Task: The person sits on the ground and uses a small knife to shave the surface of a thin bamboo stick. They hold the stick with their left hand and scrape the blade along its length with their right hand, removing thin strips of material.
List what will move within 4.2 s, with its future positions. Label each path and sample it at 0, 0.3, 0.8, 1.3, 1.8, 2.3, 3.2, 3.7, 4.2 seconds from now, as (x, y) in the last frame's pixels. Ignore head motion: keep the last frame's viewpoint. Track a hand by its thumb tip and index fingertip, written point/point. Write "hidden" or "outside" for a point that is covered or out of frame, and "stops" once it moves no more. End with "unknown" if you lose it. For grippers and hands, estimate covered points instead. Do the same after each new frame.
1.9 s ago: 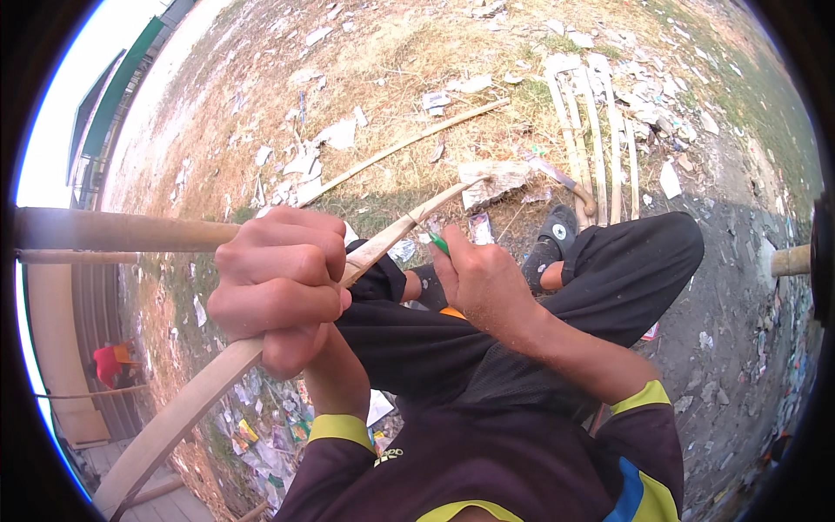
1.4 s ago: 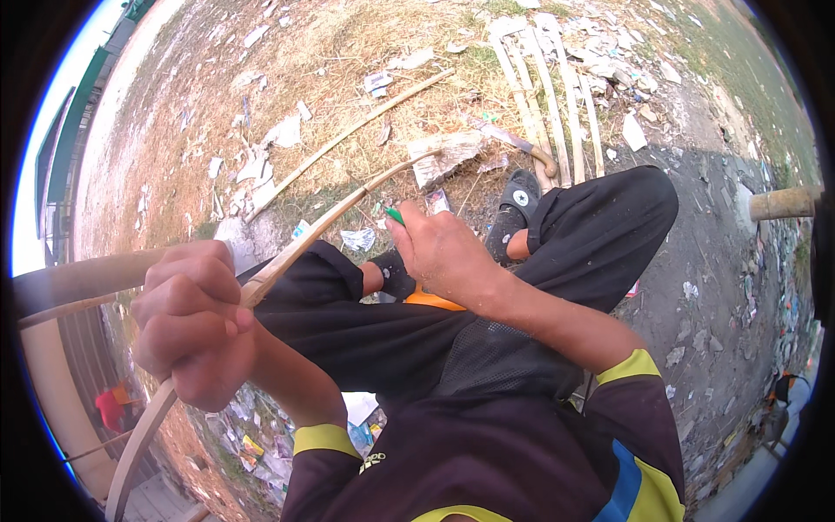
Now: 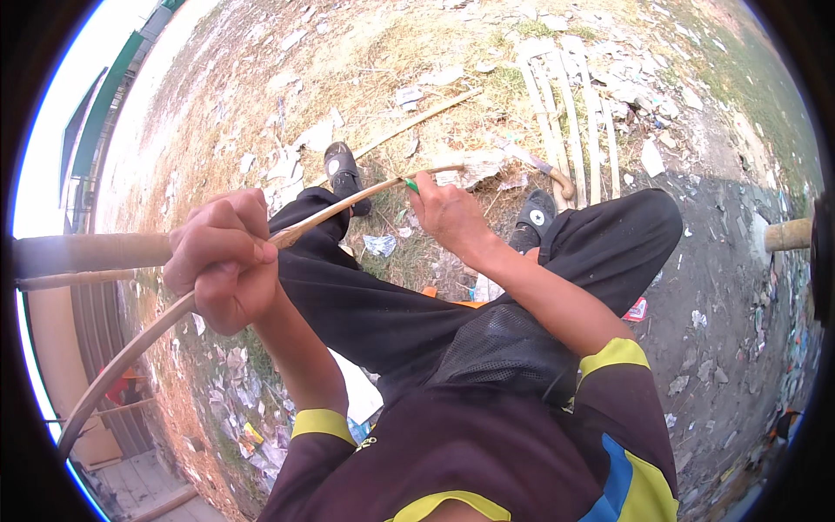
thin tapered bamboo stick: (283, 239) (283, 244) (291, 252) (306, 252) (298, 239) (306, 239) (289, 243) stops
small green-handled knife: (408, 183) (488, 197) (365, 243) (388, 239) (392, 227) (396, 226) (389, 227) (407, 211) (401, 214)
left hand: (234, 265)/(251, 248) (235, 268)/(253, 252) (240, 281)/(257, 260) (249, 272)/(265, 263) (230, 245)/(250, 241) (237, 247)/(259, 228) (219, 246)/(221, 225) (219, 245)/(221, 222) (224, 256)/(224, 231)
right hand: (414, 191)/(429, 192) (481, 202)/(492, 204) (367, 259)/(382, 246) (389, 253)/(405, 244) (393, 240)/(404, 229) (396, 242)/(407, 233) (398, 244)/(409, 235) (413, 223)/(425, 216) (410, 228)/(420, 221)

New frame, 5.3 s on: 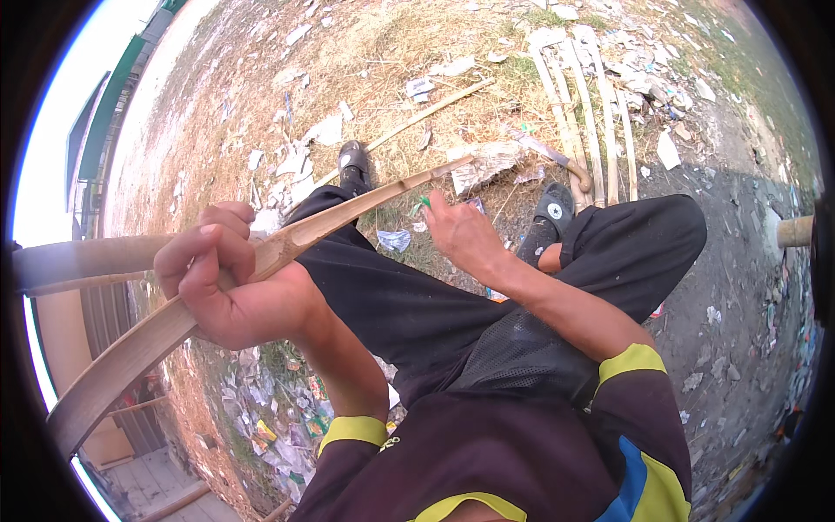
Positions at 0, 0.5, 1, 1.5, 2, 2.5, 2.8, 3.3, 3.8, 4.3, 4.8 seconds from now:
thin tapered bamboo stick: (277, 251) (291, 257) (303, 245) (314, 258) (321, 258) (311, 267) (330, 256) (342, 256) (331, 258) (346, 267) (301, 265)
small green-handled knife: (424, 200) (413, 196) (473, 187) (379, 264) (394, 244) (396, 232) (423, 204) (445, 198) (428, 201) (445, 185) (420, 198)
left hand: (201, 254)/(203, 235) (216, 270)/(219, 251) (225, 283)/(238, 254) (264, 314)/(287, 299) (262, 314)/(284, 300) (242, 297)/(260, 275) (260, 295)/(278, 272) (272, 305)/(291, 280) (249, 302)/(268, 284) (275, 326)/(293, 308) (240, 290)/(252, 277)
right hand: (429, 213)/(441, 208) (424, 207)/(435, 204) (473, 195)/(483, 193) (396, 280)/(409, 267) (404, 271)/(416, 260) (409, 245)/(421, 235) (430, 223)/(443, 213) (452, 210)/(462, 205) (440, 207)/(450, 200) (455, 200)/(461, 195) (423, 209)/(436, 205)

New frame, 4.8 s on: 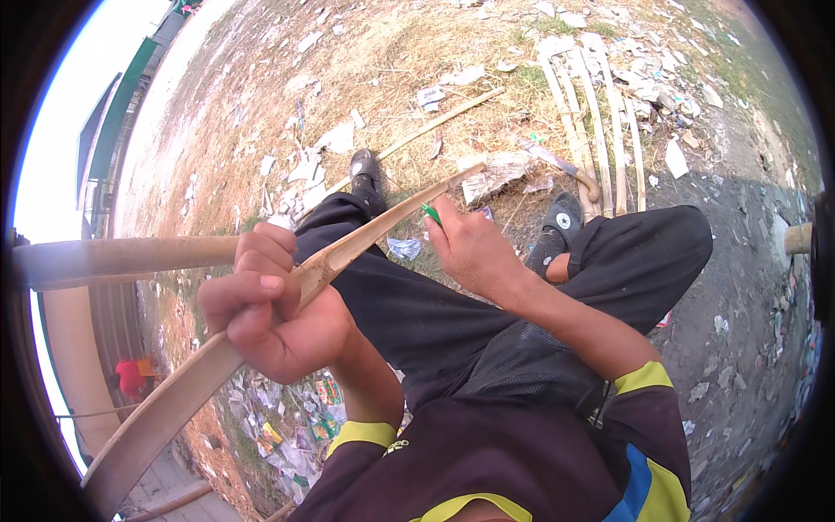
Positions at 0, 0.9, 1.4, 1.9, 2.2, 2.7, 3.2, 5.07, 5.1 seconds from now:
thin tapered bamboo stick: (312, 277) (319, 272) (347, 290) (344, 284) (332, 284) (320, 284) (308, 277) (343, 295) (345, 295)
small green-handled knife: (428, 210) (390, 231) (395, 262) (399, 263) (401, 257) (415, 241) (450, 208) (406, 261) (414, 246)
left hand: (254, 299)/(266, 288) (269, 329)/(299, 318) (294, 325)/(311, 309) (288, 324)/(308, 307) (281, 322)/(301, 310) (276, 321)/(290, 310) (278, 312)/(296, 305) (243, 331)/(302, 343) (247, 330)/(303, 343)
right hand: (431, 221)/(443, 216) (407, 238)/(421, 253) (402, 280)/(418, 279) (409, 276)/(430, 279) (411, 262)/(431, 268) (422, 253)/(437, 259) (450, 219)/(460, 228) (416, 272)/(445, 282) (421, 262)/(449, 273)

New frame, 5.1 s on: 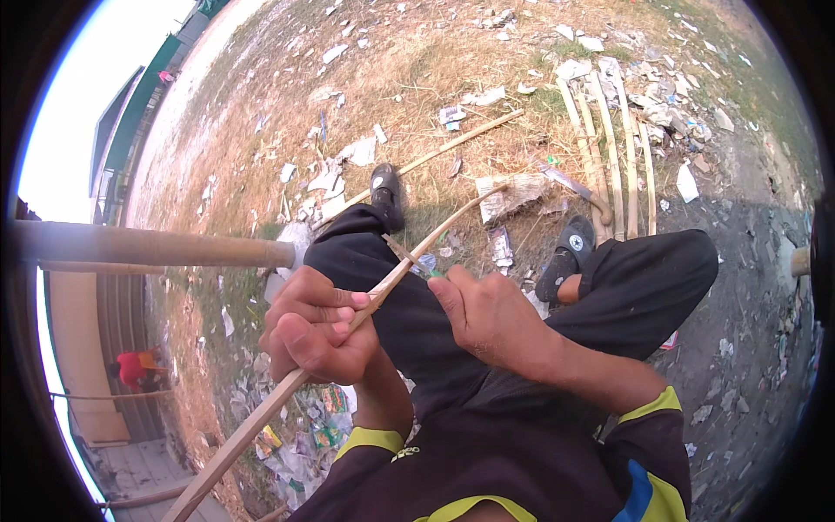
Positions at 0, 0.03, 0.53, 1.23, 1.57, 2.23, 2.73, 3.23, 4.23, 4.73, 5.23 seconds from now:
thin tapered bamboo stick: (377, 295) (379, 295) (386, 297) (389, 298) (391, 297) (381, 305) (383, 297) (383, 305) (360, 288) (352, 286) (367, 291)
small green-handled knife: (429, 271) (437, 258) (430, 288) (430, 285) (423, 295) (486, 246) (436, 259) (429, 294) (422, 254) (456, 234) (455, 222)
left hand: (281, 321)/(332, 338) (284, 320)/(333, 338) (302, 322)/(338, 335) (296, 324)/(314, 301) (300, 318)/(303, 291) (281, 313)/(315, 304) (296, 313)/(316, 295) (318, 321)/(345, 345) (281, 302)/(317, 329) (293, 281)/(326, 304) (308, 281)/(336, 302)
right hand: (439, 281)/(464, 293) (444, 273)/(468, 285) (429, 305)/(457, 313) (435, 298)/(458, 311) (426, 308)/(456, 313) (482, 250)/(498, 263) (442, 270)/(465, 285) (437, 306)/(467, 318) (432, 272)/(454, 284) (458, 252)/(470, 258) (464, 234)/(474, 246)

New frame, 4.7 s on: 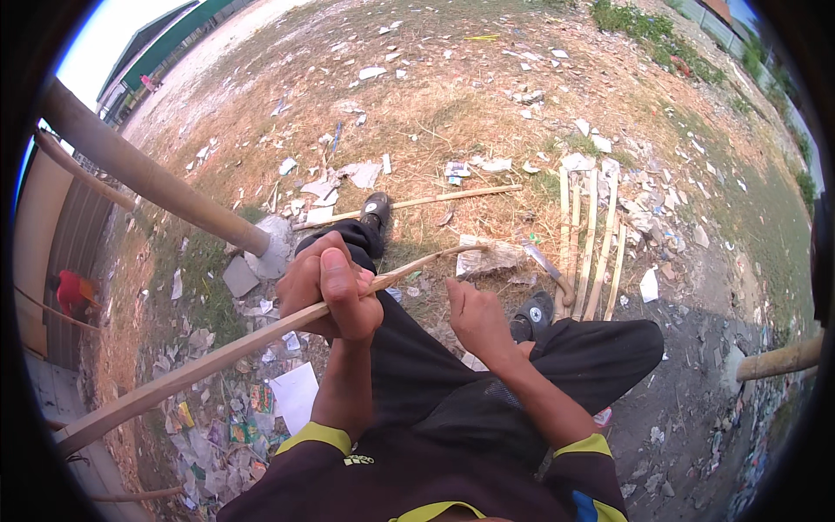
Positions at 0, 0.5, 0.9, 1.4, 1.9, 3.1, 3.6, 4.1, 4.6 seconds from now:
thin tapered bamboo stick: (382, 281) (395, 287) (391, 282) (384, 285) (388, 293) (363, 297) (374, 299) (370, 294) (372, 303)
small green-handled knife: (449, 274) (448, 264) (490, 276) (436, 273) (429, 287) (430, 278) (453, 273) (468, 264) (408, 308)
left hand: (335, 258)/(349, 290) (351, 262)/(359, 291) (348, 250)/(358, 279) (359, 270)/(348, 290) (368, 282)/(345, 298) (309, 280)/(319, 307) (322, 286)/(328, 313) (313, 274)/(322, 307) (333, 309)/(338, 316)
right hand: (447, 289)/(453, 298) (453, 276)/(456, 290) (492, 281)/(499, 293) (444, 289)/(451, 307) (437, 299)/(441, 316) (440, 283)/(444, 295) (456, 279)/(460, 295) (470, 267)/(480, 281) (417, 320)/(428, 338)

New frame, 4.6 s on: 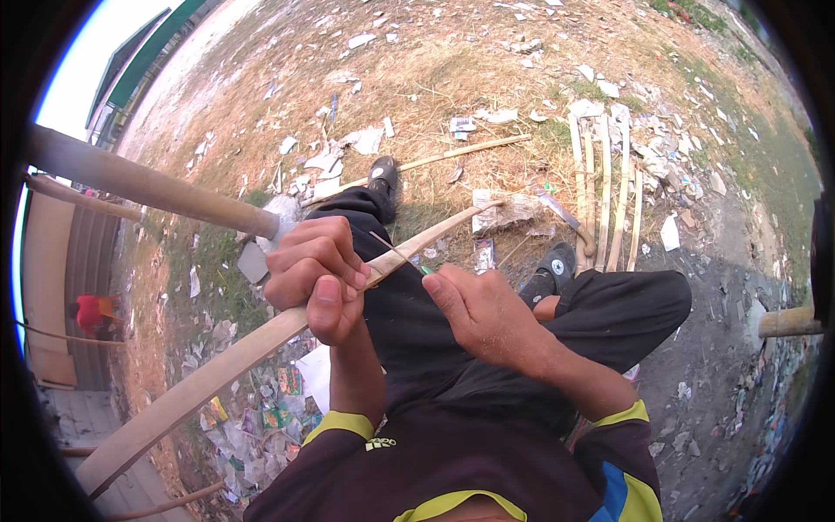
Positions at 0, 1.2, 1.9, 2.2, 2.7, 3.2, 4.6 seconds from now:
thin tapered bamboo stick: (378, 268) (380, 266) (359, 264) (360, 263) (362, 266) (379, 263) (383, 267)
small green-handled knife: (423, 269) (444, 245) (462, 229) (472, 224) (505, 222) (416, 264) (423, 261)
left hand: (334, 280)/(343, 286) (324, 278)/(333, 286) (296, 269)/(310, 285) (302, 271)/(314, 287) (301, 268)/(315, 285) (306, 253)/(329, 284) (296, 246)/(332, 271)
right hand: (433, 281)/(448, 299) (449, 253)/(452, 268) (459, 239)/(465, 250) (467, 238)/(473, 251) (510, 219)/(519, 236) (419, 283)/(432, 293) (427, 269)/(440, 279)

